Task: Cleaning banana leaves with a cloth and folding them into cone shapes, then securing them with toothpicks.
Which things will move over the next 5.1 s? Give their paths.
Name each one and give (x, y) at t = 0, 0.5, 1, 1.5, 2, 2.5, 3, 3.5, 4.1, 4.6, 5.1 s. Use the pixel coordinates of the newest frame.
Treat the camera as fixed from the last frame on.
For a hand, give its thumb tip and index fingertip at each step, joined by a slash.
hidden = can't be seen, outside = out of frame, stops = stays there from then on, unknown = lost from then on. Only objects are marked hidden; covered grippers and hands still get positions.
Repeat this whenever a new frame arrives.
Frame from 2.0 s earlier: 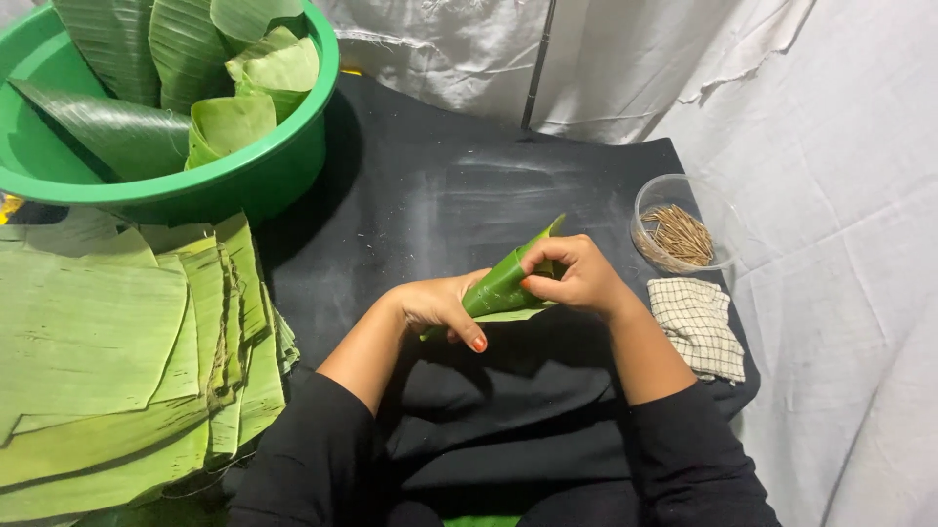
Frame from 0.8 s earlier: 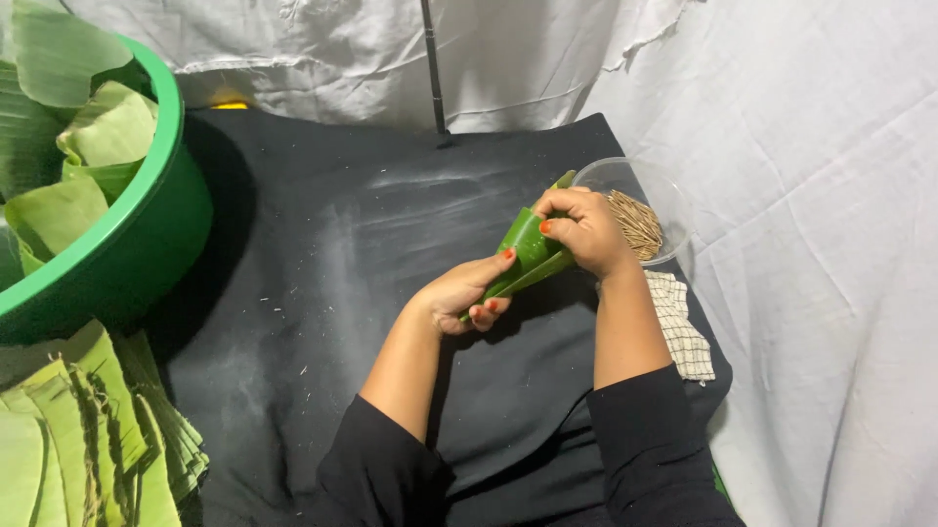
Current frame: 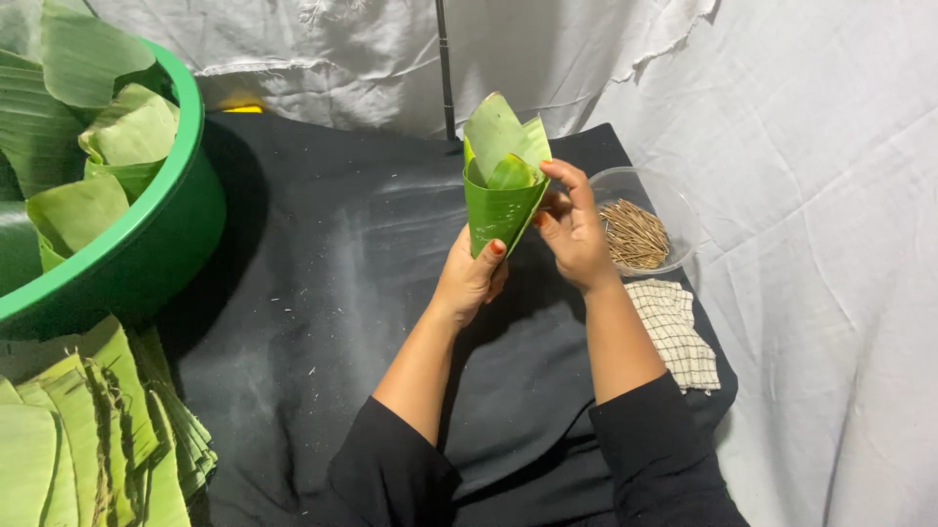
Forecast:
rolled banana leaf cone: (501, 198) (502, 195) (517, 208) (515, 219) (477, 194) (483, 198) (489, 217) (488, 228) (503, 235) (560, 272) (562, 280)
left hand: (502, 233)/(500, 232) (469, 219)/(503, 236) (493, 229)/(516, 227) (517, 245)/(518, 226) (479, 219)/(473, 197) (478, 230)/(453, 190) (480, 238)/(470, 189) (482, 243)/(491, 237) (500, 246)/(500, 236) (550, 274)/(551, 263) (553, 282)/(554, 273)
right hand: (532, 213)/(539, 169) (505, 217)/(532, 183) (531, 198)/(553, 194) (531, 196)/(552, 204) (500, 221)/(499, 204) (506, 209)/(507, 197) (502, 237)/(508, 216) (499, 245)/(496, 214) (515, 255)/(510, 216) (635, 211)/(626, 199) (600, 218)/(590, 215)

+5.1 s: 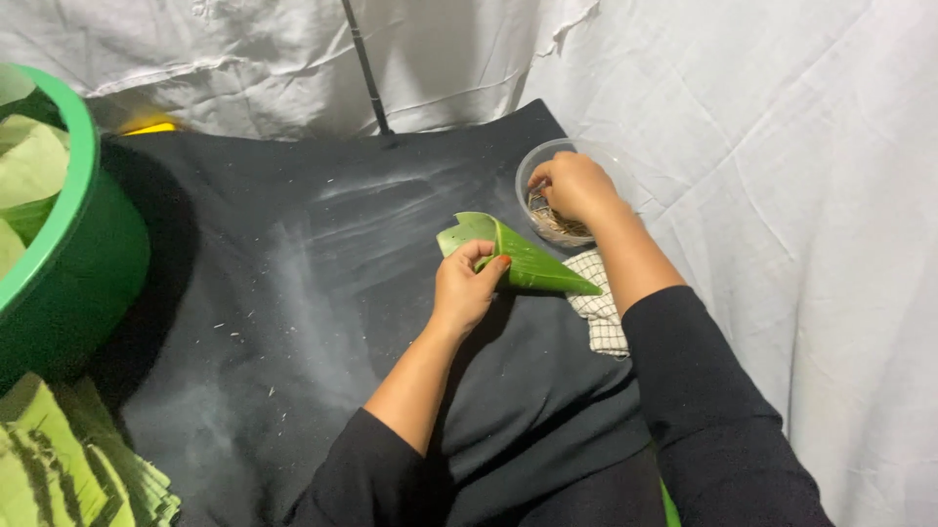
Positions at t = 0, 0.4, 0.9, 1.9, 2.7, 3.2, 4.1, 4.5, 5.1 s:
rolled banana leaf cone: (516, 259) (512, 256) (508, 251) (432, 222) (431, 219) (416, 224) (427, 221) (436, 217) (435, 207)
wooden toothpick: hidden hidden (564, 185) (450, 239) (450, 239) (449, 236) (444, 237) (450, 235) hidden
left hand: (507, 262)/(507, 254) (503, 261)/(506, 254) (498, 256)/(500, 249) (425, 226)/(425, 219) (434, 230)/(435, 221) (439, 239)/(439, 230) (427, 226)/(428, 221) (437, 229)/(433, 220) (437, 228)/(426, 215)
right hand: (546, 194)/(535, 192) (545, 197)/(547, 197) (580, 191)/(568, 182) (458, 238)/(454, 237) (461, 243)/(457, 241) (462, 243)/(456, 240) (453, 243)/(451, 234) (457, 239)/(457, 235) (468, 228)/(485, 223)

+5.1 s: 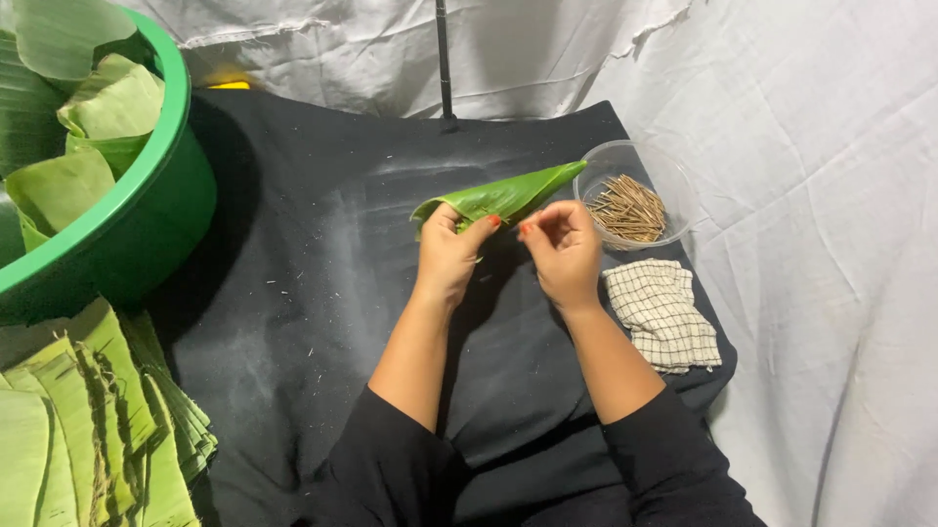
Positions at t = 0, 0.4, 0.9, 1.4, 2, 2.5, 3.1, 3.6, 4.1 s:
rolled banana leaf cone: (495, 198) (508, 210) (475, 164) (571, 224) (522, 207) (86, 133) outside outside outside
torn banana leaf sheet: (22, 455) (22, 455) (22, 455) (22, 455) (22, 455) (22, 455) (22, 455) (22, 455) outside
left hand: (494, 219)/(483, 205) (503, 226)/(484, 201) (503, 211)/(495, 203) (552, 290)/(550, 232) (431, 207)/(431, 207) (6, 156)/(37, 148) outside outside outside
right hand: (524, 223)/(542, 220) (574, 201)/(574, 199) (509, 233)/(526, 231) (655, 202)/(626, 169) (618, 189)/(594, 161) (200, 63)/(176, 43) (58, 187)/(24, 99) (27, 250)/outside (88, 467)/(53, 461)

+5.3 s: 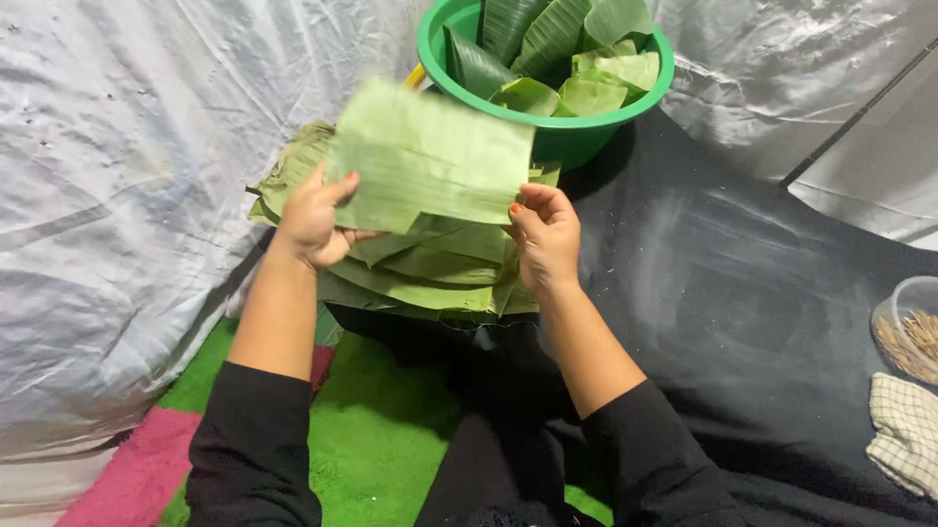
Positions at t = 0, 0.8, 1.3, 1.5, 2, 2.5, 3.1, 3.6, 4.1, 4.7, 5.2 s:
torn banana leaf sheet: (431, 158) (431, 177) (452, 179) (449, 185) (459, 188) (463, 217) (370, 282) (320, 430) (367, 449) stops
banana leaf sheet with dark central marks: hidden (384, 166) (384, 166) (384, 166) (384, 166) (384, 166) (384, 166) (384, 166) (384, 166) (432, 189) (437, 200)
left hand: (352, 174)/(350, 150) (375, 205)/(407, 206) (406, 213)/(428, 216) (402, 214)/(414, 210) (402, 237)/(381, 208) (389, 267)/(395, 221) (299, 349)/(295, 298) (286, 502)/(280, 468) (274, 385)/(267, 360) (393, 237)/(360, 205) (364, 230)/(365, 219)
right hand: (509, 204)/(524, 188) (469, 215)/(485, 187) (456, 203)/(462, 207) (455, 228)/(461, 197) (501, 214)/(509, 208) (543, 186)/(537, 185) (454, 285)/(456, 244) (400, 415)/(381, 402) (436, 328)/(425, 312) (515, 204)/(501, 184) (521, 200)/(519, 180)

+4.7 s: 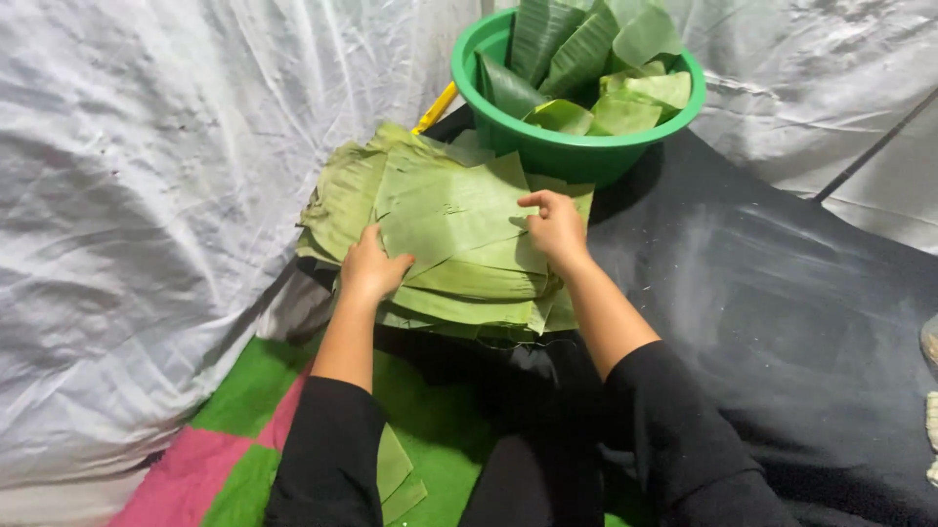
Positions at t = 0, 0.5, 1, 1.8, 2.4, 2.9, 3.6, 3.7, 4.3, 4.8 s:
banana leaf sheet with dark central marks: (457, 212) (466, 224) (622, 234) (786, 350) (776, 344) (774, 336) (770, 332) (768, 332) (773, 340) (773, 342)
white checkered cloth: (932, 436) (932, 436) (932, 436) outside (758, 339) (839, 402) (825, 379) (823, 372) (864, 417) (796, 398)
left hand: (413, 260)/(378, 228) (386, 255)/(386, 243) (507, 249)/(505, 251) (667, 329)/(657, 332) (665, 333)/(653, 334) (661, 327)/(650, 331) stops
right hand: (535, 224)/(519, 204) (542, 220)/(540, 201) (679, 249)/(695, 233) (887, 441)/(913, 425) (720, 322)/(729, 309) (812, 375)/(814, 359) (799, 350)/(805, 337) (797, 342)/(806, 329) (827, 383)/(835, 368) (768, 373)/(769, 357)

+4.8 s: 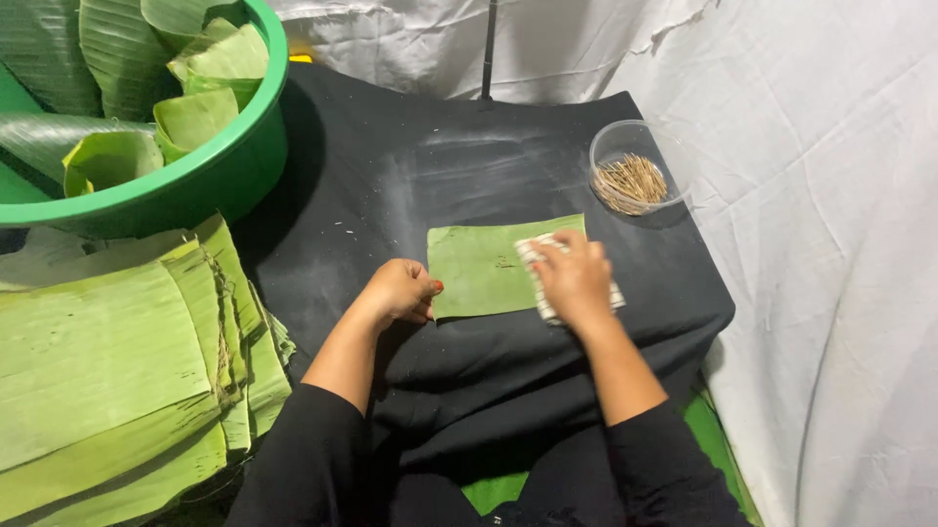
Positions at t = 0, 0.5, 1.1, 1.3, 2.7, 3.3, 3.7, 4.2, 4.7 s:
banana leaf sheet with dark central marks: (504, 268) (491, 274) (496, 270) (493, 270) (481, 251) (478, 266) (528, 268) (532, 272) (514, 266)
white checkered cloth: (566, 274) (540, 254) (553, 258) (553, 258) (553, 251) (551, 251) (501, 257) (510, 264) (443, 264)
left hand: (434, 287)/(430, 294) (441, 287)/(431, 298) (440, 281)/(431, 293) (438, 280)/(430, 293) (541, 295)/(548, 268) (564, 274)/(558, 257) (517, 284)/(510, 270) (528, 288)/(518, 269) (493, 261)/(486, 238)
right hand: (538, 264)/(533, 250) (571, 221)/(569, 207) (563, 251)/(581, 209) (614, 261)/(607, 239) (567, 292)/(575, 242) (579, 271)/(588, 244) (584, 280)/(572, 263) (586, 282)/(575, 261) (589, 285)/(580, 261)

